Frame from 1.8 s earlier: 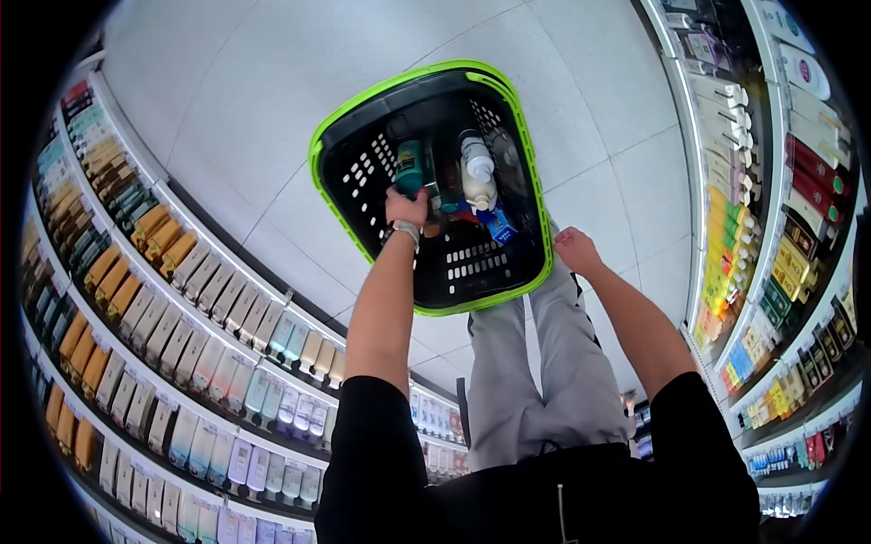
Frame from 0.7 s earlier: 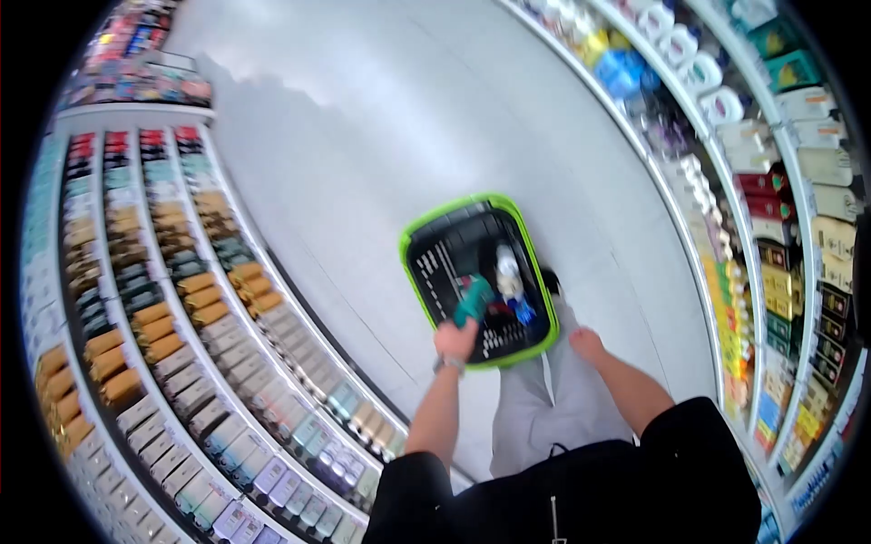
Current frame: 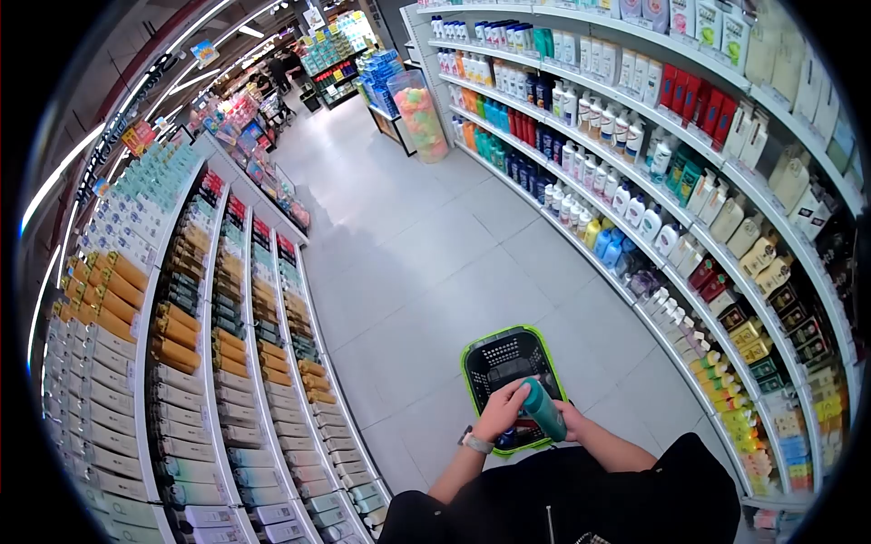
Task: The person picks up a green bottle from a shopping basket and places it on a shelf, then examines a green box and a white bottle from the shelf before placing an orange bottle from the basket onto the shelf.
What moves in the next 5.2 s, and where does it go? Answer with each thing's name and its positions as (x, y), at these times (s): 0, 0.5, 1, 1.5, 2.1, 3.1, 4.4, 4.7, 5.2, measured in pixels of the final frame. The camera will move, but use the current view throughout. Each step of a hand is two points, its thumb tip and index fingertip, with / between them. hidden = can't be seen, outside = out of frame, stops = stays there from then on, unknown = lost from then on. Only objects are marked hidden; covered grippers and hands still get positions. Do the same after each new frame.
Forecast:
teal green shampoo bottle: (543, 409) (560, 430) (644, 423) (694, 456) (720, 486) (717, 489) (710, 382) (678, 335) (623, 302)
left hand: (532, 388)/(537, 382) (546, 395)/(570, 405) (662, 388)/(656, 380) (704, 454)/(708, 438) (722, 487)/(721, 479) (705, 485)/(706, 499) (686, 385)/(691, 396) (664, 337)/(674, 346) (613, 304)/(623, 302)
right hand: (549, 400)/(535, 409) (566, 418)/(544, 436) (643, 441)/(628, 427) (694, 467)/(679, 459) (698, 510)/(711, 487) (728, 491)/(736, 470) (745, 357)/(733, 356) (701, 302)/(690, 303) (640, 289)/(630, 276)

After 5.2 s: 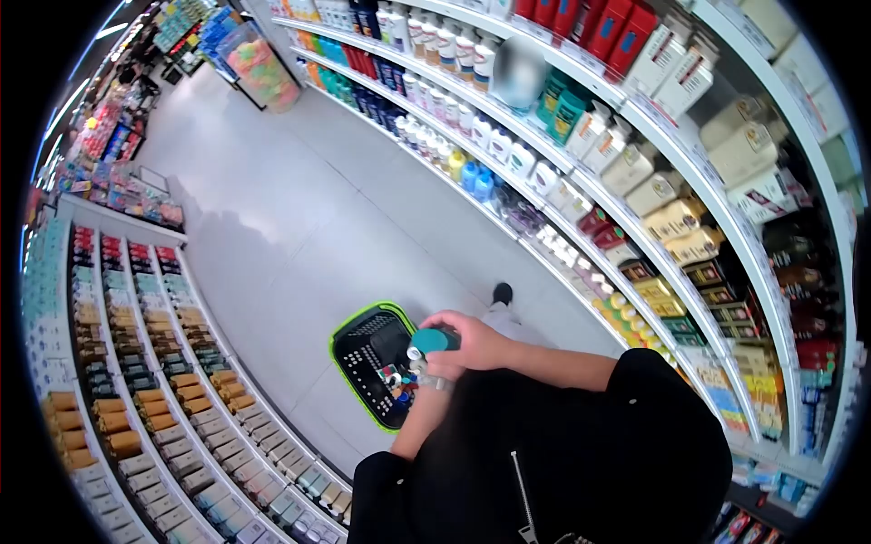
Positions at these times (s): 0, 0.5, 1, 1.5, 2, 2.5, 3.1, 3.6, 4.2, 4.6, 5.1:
teal green shampoo bottle: (435, 341) (514, 247) (551, 210) (524, 153) (511, 145) (524, 147) (541, 122) (538, 108) stops
left hand: (439, 322)/(456, 313) (516, 228)/(528, 227) (554, 201)/(567, 207) (508, 141)/(519, 156) (491, 128)/(498, 137) (502, 131)/(508, 134) (526, 109)/(539, 103) (523, 109)/(539, 105) (523, 108)/(540, 104) (523, 107)/(539, 107) (520, 107)/(532, 114)
right hand: (434, 360)/(426, 331) (535, 221)/(536, 201) (570, 174)/(573, 163) (512, 108)/(520, 96) (490, 103)/(504, 84) (511, 102)/(523, 87) (529, 99)/(538, 83) (526, 92)/(536, 79) (539, 87)/(548, 73) (542, 84)/(552, 75) (548, 79)/(558, 79)

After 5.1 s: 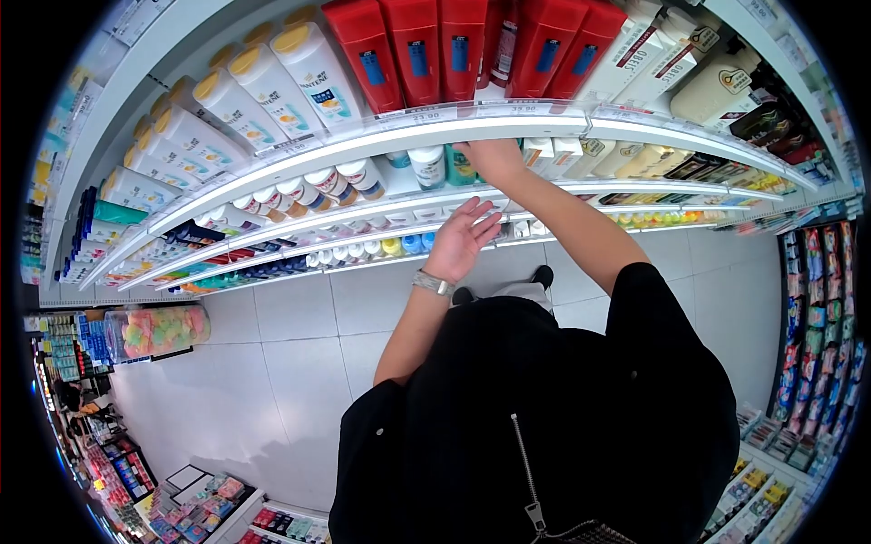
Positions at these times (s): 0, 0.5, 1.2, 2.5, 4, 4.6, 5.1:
left hand: (473, 213)/(479, 199) (466, 228)/(472, 216) (457, 231)/(464, 219) (441, 318)/(440, 324) (425, 296)/(422, 297) (444, 352)/(436, 350) (418, 408)/(413, 401)
right hand: (460, 145)/(466, 132) (488, 146)/(493, 125) (493, 144)/(502, 117) (599, 350)/(596, 345) (436, 457)/(433, 454) (399, 475)/(394, 474) (315, 467)/(317, 464)

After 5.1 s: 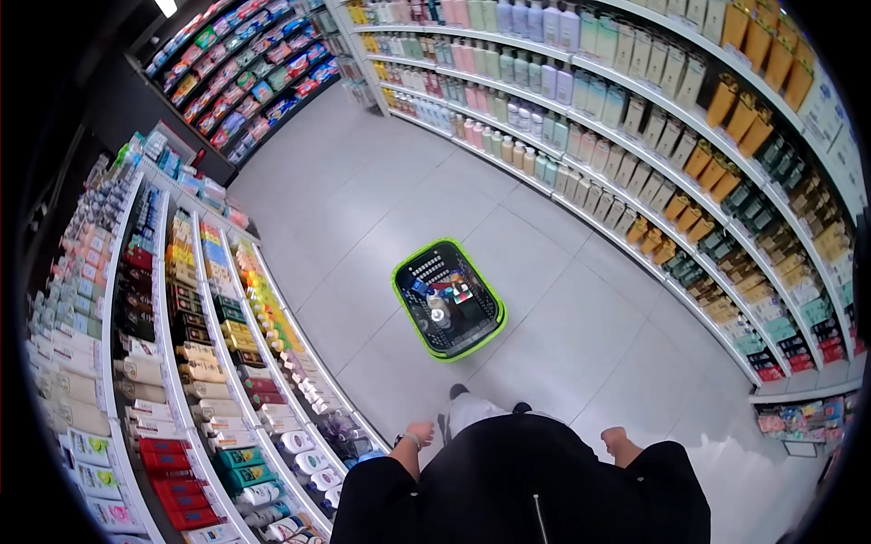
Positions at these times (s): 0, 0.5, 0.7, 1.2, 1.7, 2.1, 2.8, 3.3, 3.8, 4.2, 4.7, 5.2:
left hand: (433, 422)/(434, 428) (456, 376)/(456, 383) (474, 343)/(470, 346) (483, 305)/(480, 309) (514, 341)/(507, 343) (534, 350)/(526, 344) (483, 297)/(486, 298) (495, 272)/(498, 273) (481, 271)/(484, 273) (463, 292)/(465, 303) (463, 295)/(465, 310) (458, 300)/(471, 309)
right hand: (608, 443)/(606, 442) (613, 370)/(611, 372) (634, 349)/(634, 352) (661, 268)/(661, 270) (636, 184)/(638, 187) (578, 165)/(586, 172) (509, 170)/(510, 158) (427, 208)/(410, 202) (421, 242)/(402, 247) (441, 252)/(426, 260) (431, 256)/(422, 260) (432, 251)/(425, 257)

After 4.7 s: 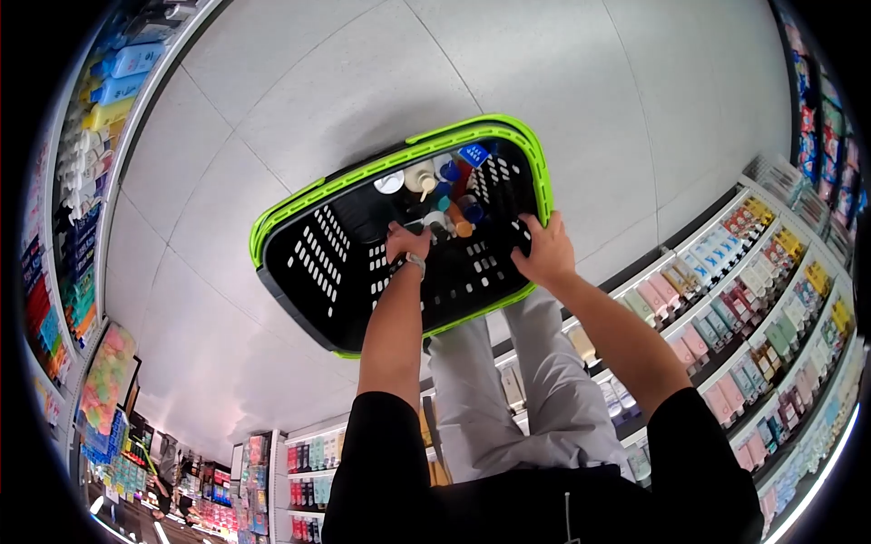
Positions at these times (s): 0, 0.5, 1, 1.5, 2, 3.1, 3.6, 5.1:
dark green box with red label: (414, 230) (393, 254) (469, 490) outside outside outside outside hidden
left hand: (427, 226)/(396, 227) (407, 251)/(384, 267) (439, 510)/(421, 488) outside outside outside outside unknown
right hand: (522, 248)/(525, 217) (532, 260)/(529, 229) (544, 385)/(540, 341) (648, 494)/(598, 485) (723, 504)/(675, 503) (720, 503)/(692, 499) outside (823, 435)/(831, 401)

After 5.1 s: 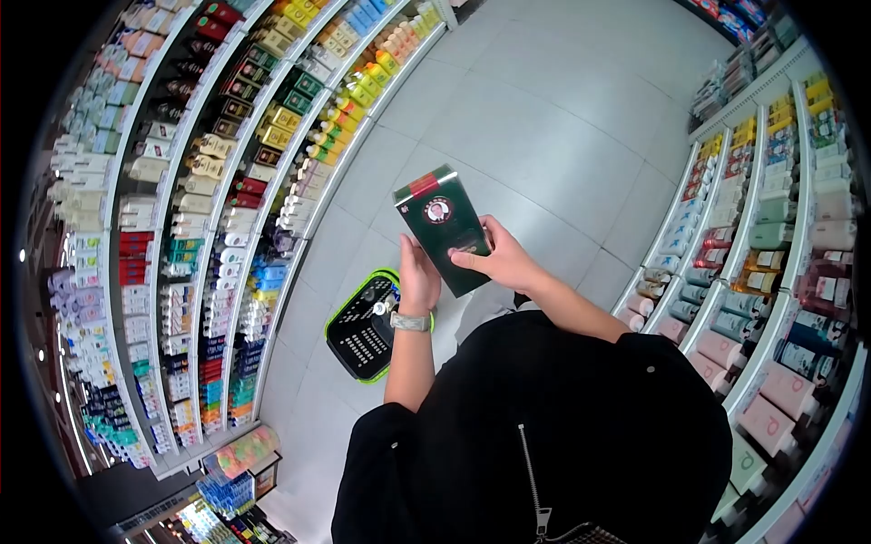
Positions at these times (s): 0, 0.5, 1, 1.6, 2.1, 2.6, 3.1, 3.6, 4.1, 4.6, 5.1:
dark green box with red label: (445, 233) (434, 117) (444, 69) (427, 45) (386, 47) (325, 57) (308, 61) (279, 36) (267, 43) (261, 47) (262, 49)
left hand: (406, 234)/(433, 219) (418, 111)/(428, 113) (417, 70)/(437, 76) (415, 38)/(420, 49) (370, 45)/(380, 53) (327, 63)/(321, 69) (318, 68)/(310, 73) (292, 61)/(292, 75) (271, 53)/(271, 50) (263, 54)/(265, 49) (271, 56)/(270, 55)
right hand: (455, 256)/(464, 229) (451, 120)/(456, 125) (461, 60)/(463, 75) (442, 36)/(444, 48) (387, 33)/(395, 41) (323, 48)/(321, 43) (306, 54)/(299, 49) (285, 34)/(282, 28) (265, 37)/(260, 32) (258, 43)/(253, 38) (261, 44)/(255, 39)

